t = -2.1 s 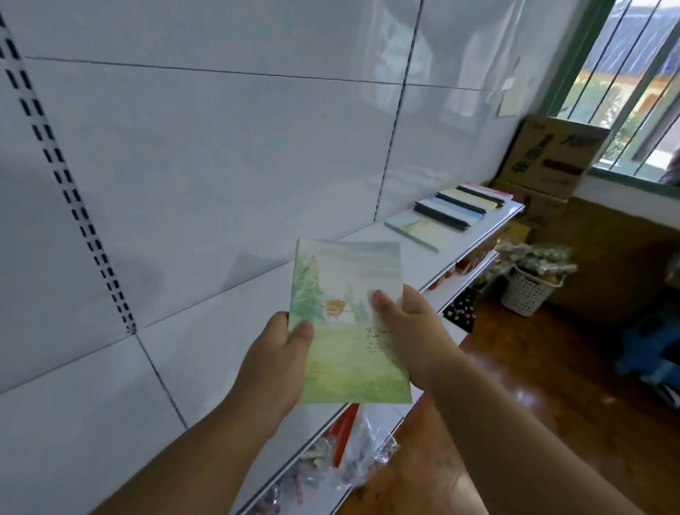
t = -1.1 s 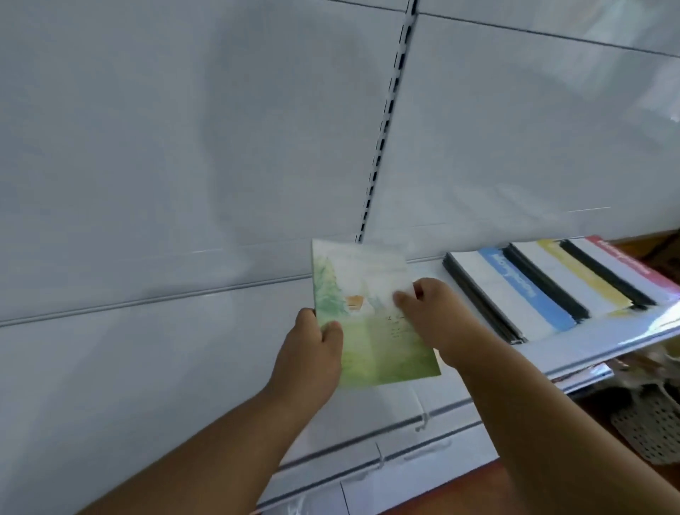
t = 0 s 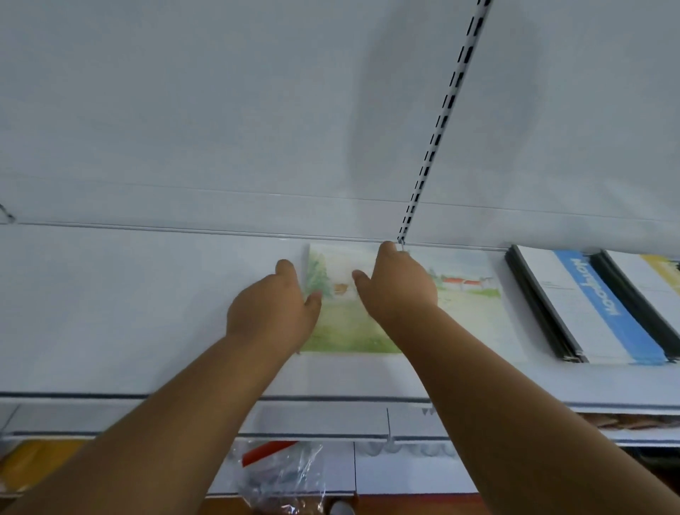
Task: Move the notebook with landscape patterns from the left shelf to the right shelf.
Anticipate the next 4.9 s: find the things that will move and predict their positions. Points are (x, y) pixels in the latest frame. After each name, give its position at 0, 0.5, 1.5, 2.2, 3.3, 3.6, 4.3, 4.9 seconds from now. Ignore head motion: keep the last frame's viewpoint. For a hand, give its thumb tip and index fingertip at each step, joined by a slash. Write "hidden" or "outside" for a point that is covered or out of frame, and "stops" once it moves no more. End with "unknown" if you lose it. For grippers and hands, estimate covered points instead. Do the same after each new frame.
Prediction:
round tree landscape notebooks with teal band: hidden outside outside outside outside outside (233, 293) (213, 293)
left hand: (317, 284)/(288, 283) outside outside outside outside outside (195, 294)/(182, 299) (166, 287)/(159, 274)
right hand: (360, 267)/(383, 258) outside outside outside outside (2, 279)/(45, 318) (269, 278)/(280, 290) (223, 262)/(242, 266)

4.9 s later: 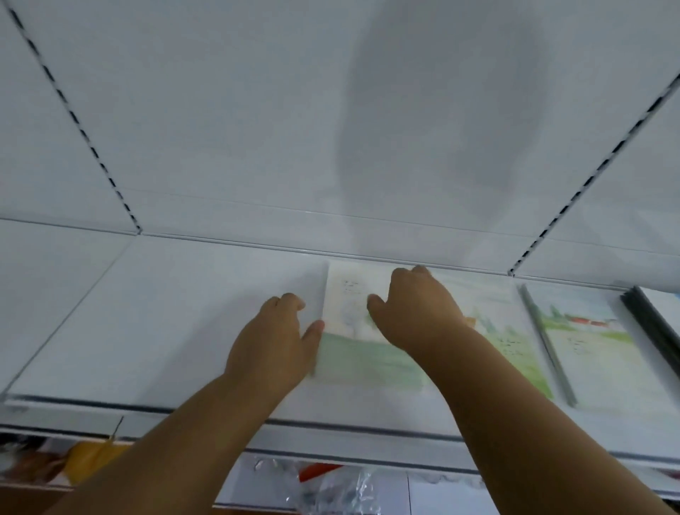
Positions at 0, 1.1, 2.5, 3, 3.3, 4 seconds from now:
red-roofed house landscape notebooks: hidden outside outside outside outside (679, 466)
left hand: (320, 314)/(304, 299) outside outside outside outside (581, 409)/(565, 431)
right hand: (376, 293)/(394, 298) outside outside outside outside outside

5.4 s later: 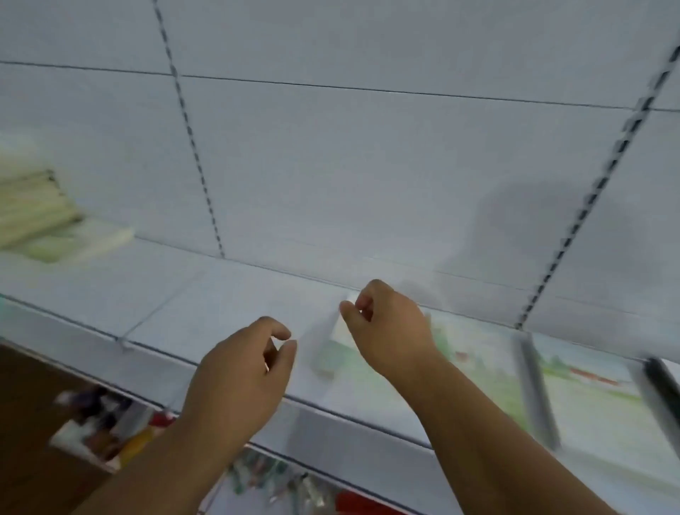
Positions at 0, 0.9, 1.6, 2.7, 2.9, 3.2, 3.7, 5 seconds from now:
green meadow and pine landscape notebooks: (69, 242) (69, 242) (37, 200) (13, 177) outside (18, 251) (223, 341) (470, 371)
left hand: (295, 340)/(292, 341) outside outside outside outside outside/(11, 229) (205, 302)/(199, 315) (448, 362)/(422, 347)
right hand: (345, 299)/(358, 308) (18, 225)/(60, 253) (35, 207)/(41, 217) (43, 222)/(44, 228) outside (10, 236)/(37, 271) (217, 325)/(257, 364) (497, 347)/(516, 361)

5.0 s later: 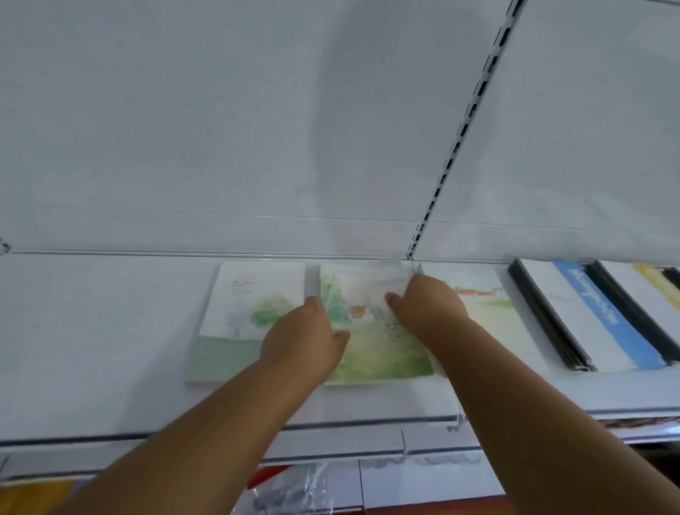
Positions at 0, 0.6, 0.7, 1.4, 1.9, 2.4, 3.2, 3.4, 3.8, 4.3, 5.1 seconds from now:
round tree landscape notebooks with teal band: outside outside outside outside outside outside outside outside outside (120, 329) (258, 316)
left hand: (346, 323)/(316, 313) (168, 363)/(153, 365) (2, 418)/outside outside outside outside outside outside outside (46, 326)/(67, 319) (211, 331)/(211, 345)
right hand: (392, 290)/(410, 297) (208, 308)/(240, 316) (87, 333)/(129, 342) outside outside outside outside outside outside (166, 295)/(186, 300) (286, 280)/(307, 278)

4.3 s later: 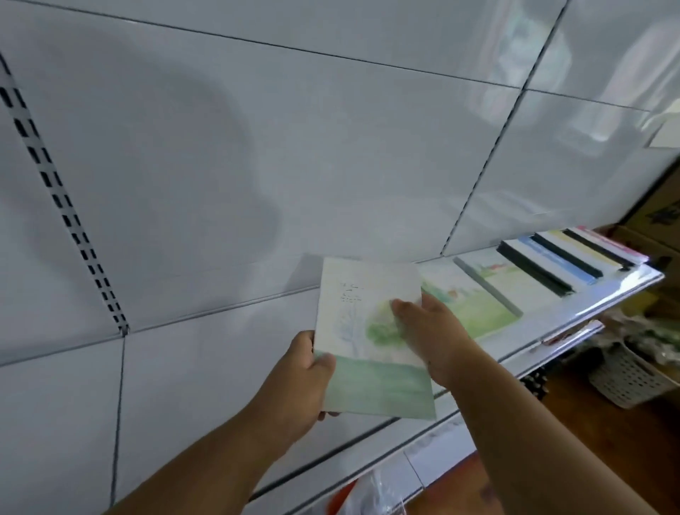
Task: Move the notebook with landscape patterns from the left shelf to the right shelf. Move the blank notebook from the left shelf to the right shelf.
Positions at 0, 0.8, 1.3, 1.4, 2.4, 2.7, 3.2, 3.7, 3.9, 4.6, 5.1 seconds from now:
round tree landscape notebooks with teal band: (372, 338) (394, 319) stops
left hand: (325, 352)/(333, 343) (382, 336)/(384, 346) (308, 369)/(297, 353) (207, 443)/(199, 425) unknown
right hand: (392, 304)/(389, 308) (399, 287)/(403, 284) (328, 299)/(344, 301) (237, 342)/(259, 339) unknown

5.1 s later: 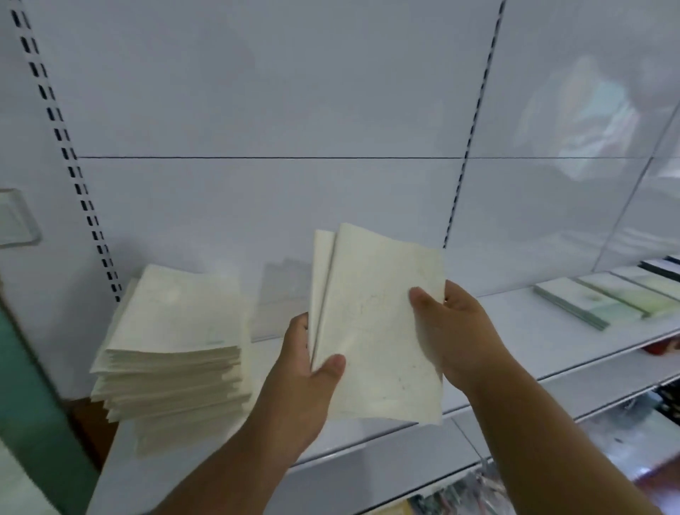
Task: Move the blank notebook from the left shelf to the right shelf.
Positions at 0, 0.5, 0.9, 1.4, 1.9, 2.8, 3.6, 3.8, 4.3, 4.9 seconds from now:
blank cream notebooks: (380, 324) (537, 308) (556, 288) (556, 309) (556, 311) hidden hidden hidden hidden (520, 317)
blank cream notebooks: (178, 310) (178, 310) (178, 310) (178, 310) (178, 310) (178, 310) (199, 315) (188, 277) (124, 298) (305, 305)
left hand: (339, 351)/(326, 311) (503, 327)/(495, 312) (530, 303)/(524, 293) (530, 320)/(519, 320) (534, 321)/(514, 320) (386, 421)/(382, 428) (119, 369)/(110, 376) (130, 333)/(130, 345) (71, 360)/(81, 354) (271, 343)/(262, 331)
right hand: (415, 290)/(405, 295) (557, 289)/(540, 286) (572, 278)/(558, 274) (542, 303)/(536, 303) (540, 304)/(538, 303) (371, 342)/(388, 354) (239, 317)/(258, 326) (238, 293)/(248, 306) (232, 328)/(253, 332) (356, 289)/(334, 308)

